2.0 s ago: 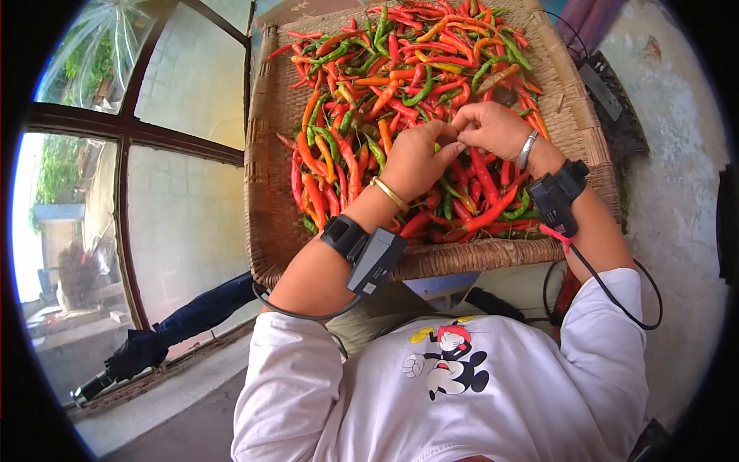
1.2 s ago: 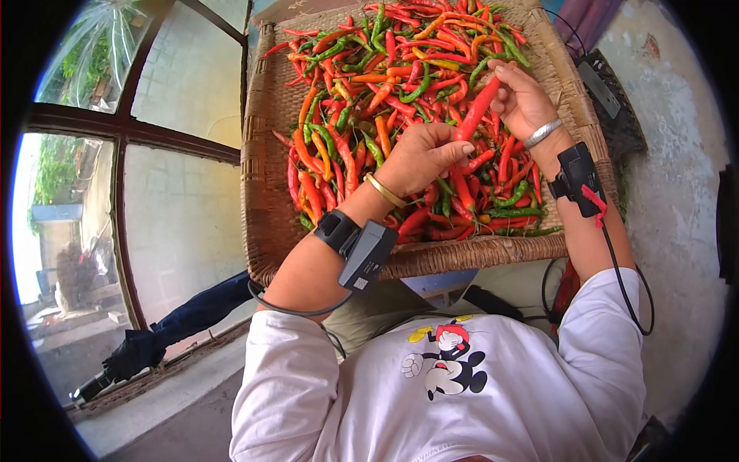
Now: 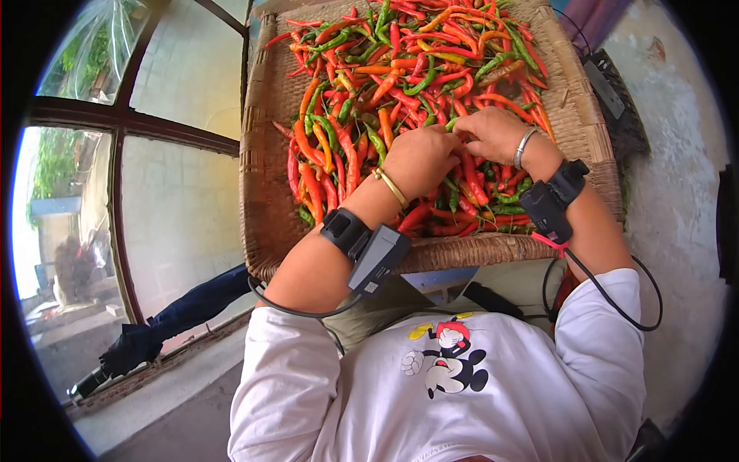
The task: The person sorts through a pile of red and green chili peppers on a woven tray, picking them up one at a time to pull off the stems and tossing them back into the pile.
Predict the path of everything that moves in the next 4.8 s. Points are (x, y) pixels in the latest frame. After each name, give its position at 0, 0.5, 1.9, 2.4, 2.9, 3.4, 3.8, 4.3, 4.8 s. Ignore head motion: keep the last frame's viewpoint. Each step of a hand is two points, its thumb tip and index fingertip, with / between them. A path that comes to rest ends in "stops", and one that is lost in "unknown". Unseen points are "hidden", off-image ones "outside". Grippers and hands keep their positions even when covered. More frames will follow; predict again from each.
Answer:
curved orange chili: hidden hidden (460, 102) (491, 86) hidden hidden hidden hidden hidden
small green chili: hidden hidden hidden hidden hidden (465, 100) (479, 109) hidden hidden
left hand: (454, 161)/(455, 152) (455, 152)/(454, 140) (470, 147)/(466, 131) (462, 129)/(457, 127) (441, 104)/(443, 104) (454, 114)/(450, 106) (469, 149)/(464, 145) (460, 148)/(454, 145) (425, 96)/(432, 85)
right hand: (471, 150)/(459, 133) (480, 147)/(477, 141) (458, 117)/(462, 120) (506, 59)/(505, 71) (472, 103)/(463, 96) (459, 106)/(469, 120) (479, 85)/(477, 101) (495, 42)/(471, 44) (453, 131)/(468, 136)

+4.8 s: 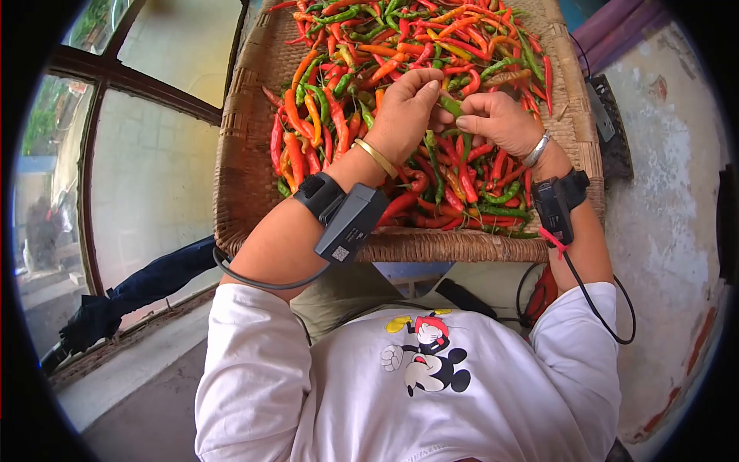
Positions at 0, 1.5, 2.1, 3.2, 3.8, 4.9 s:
light green chili: (450, 104) (434, 32) stops
slender red chili: hidden (477, 130) (468, 89) hidden (476, 86) hidden
long curved green chili: hidden hidden hidden (441, 134) (441, 134) (479, 91)
left hand: (434, 82)/(441, 73) (447, 97)/(446, 98) (441, 88)/(445, 103) (463, 95)/(462, 101) (413, 68)/(433, 85) (453, 101)/(457, 91)
right hand: (456, 123)/(469, 130) (474, 120)/(462, 116) (454, 103)/(441, 99) (448, 129)/(463, 145) (486, 69)/(480, 88) (491, 86)/(476, 105)

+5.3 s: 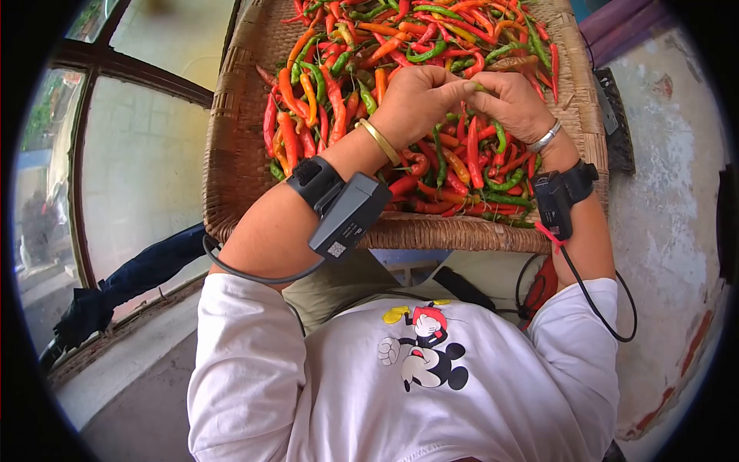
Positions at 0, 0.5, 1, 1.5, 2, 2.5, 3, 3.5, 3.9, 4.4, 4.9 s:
long curved green chili: (499, 129) (463, 30) stops
straight red chili: (473, 152) (473, 152) (475, 161) (474, 90) (469, 84) (489, 87) hidden hidden hidden hidden hidden
bent red chili: hidden hidden hidden hidden hidden hidden hidden (479, 88) (483, 73) (467, 73) (488, 87)
left hand: (472, 88)/(466, 99) (457, 70)/(459, 79) (461, 84)/(460, 91) (480, 112)/(469, 121) (482, 111)/(469, 113) (469, 89)/(462, 85) (461, 93)/(456, 89) (468, 108)/(461, 95) (477, 102)/(470, 90) (470, 95)/(465, 88) (456, 121)/(450, 103)
right hand: (467, 99)/(467, 98) (530, 31)/(512, 42) (457, 127)/(469, 115) (484, 62)/(478, 56) (480, 65)/(470, 65) (489, 64)/(490, 80) (458, 121)/(461, 118) (480, 77)/(480, 77) (504, 58)/(495, 56) (483, 65)/(469, 64) (497, 65)/(492, 73)

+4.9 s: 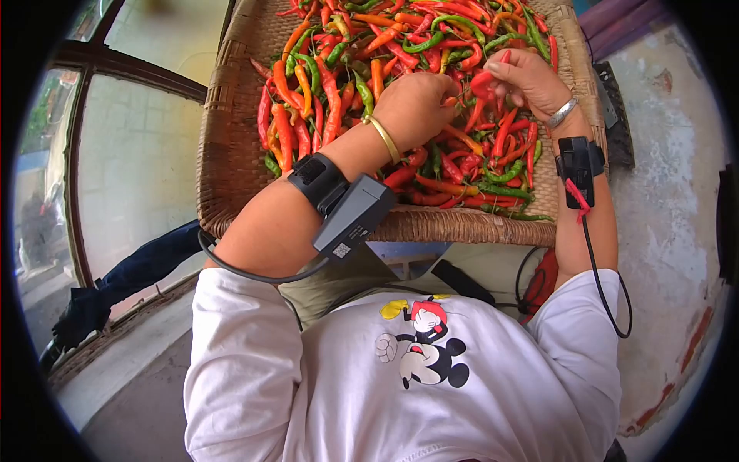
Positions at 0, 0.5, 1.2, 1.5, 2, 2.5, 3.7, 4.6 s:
bent red chili: (486, 76) (434, 37) (434, 37) (434, 37) (434, 37) hidden hidden hidden
tapered orange chili: hidden hidden (470, 71) outside (374, 2) stops
thin red chili: hidden hidden hidden hidden hidden (425, 39) outside hidden
left hand: (454, 111)/(448, 93) (447, 112)/(440, 101) (471, 98)/(454, 113) outside/(389, 0) (432, 62)/(431, 62) (414, 48)/(412, 26) (442, 85)/(434, 62) (420, 72)/(421, 65)
right hand: (495, 55)/(490, 63) (459, 112)/(456, 102) (516, 37)/(500, 58) (492, 53)/(487, 66) (445, 58)/(440, 28) (436, 37)/(432, 30) outside (459, 121)/(462, 114)

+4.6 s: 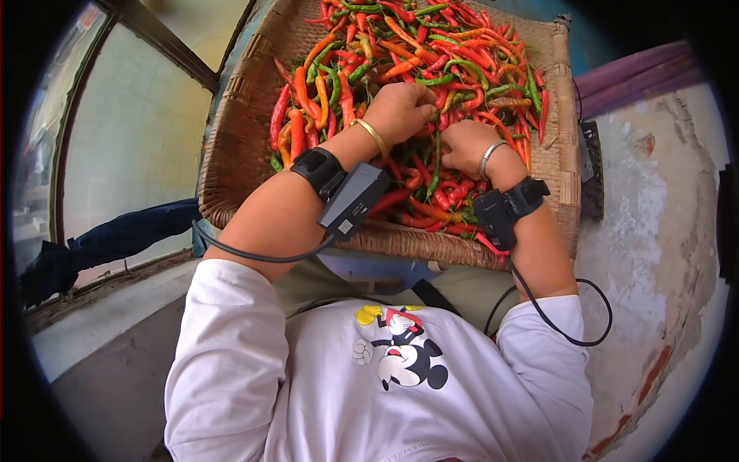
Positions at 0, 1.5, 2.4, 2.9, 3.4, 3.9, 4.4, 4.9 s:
long dark green chili: (435, 164) hidden (449, 64) hidden hidden hidden hidden hidden
pointed red chili: hidden hidden hidden (449, 133) (466, 106) (476, 93) hidden hidden
left hand: (429, 109)/(431, 102) (447, 101)/(446, 97) (457, 120)/(451, 127) (407, 23)/(411, 38) (438, 87)/(439, 86) (463, 127)/(461, 129) (385, 25)/(392, 31) (443, 104)/(437, 109)
right hand: (453, 158)/(456, 152) (445, 147)/(442, 136) (461, 94)/(457, 91) (459, 118)/(462, 114) (473, 106)/(480, 104) (481, 82)/(477, 90) (435, 137)/(450, 149) (452, 112)/(458, 124)

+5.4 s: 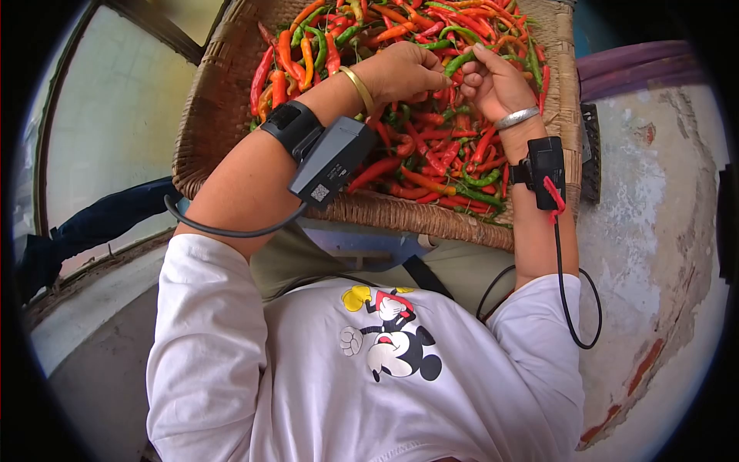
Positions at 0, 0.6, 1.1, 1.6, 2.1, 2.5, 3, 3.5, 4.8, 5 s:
left hand: (448, 83)/(442, 90) (435, 42)/(435, 43) (435, 97)/(436, 92) (447, 93)/(430, 93) (428, 41)/(426, 38) (393, 45)/(390, 28) (399, 60)/(399, 52) (453, 84)/(446, 83) (370, 47)/(372, 27) (367, 49)/(370, 26)
right hand: (481, 46)/(467, 49) (416, 119)/(400, 106) (462, 61)/(454, 66) (466, 55)/(453, 59) (438, 56)/(436, 37) (446, 65)/(443, 51) (473, 44)/(459, 42) (471, 43)/(456, 45) (365, 113)/(360, 91) (349, 122)/(359, 100)

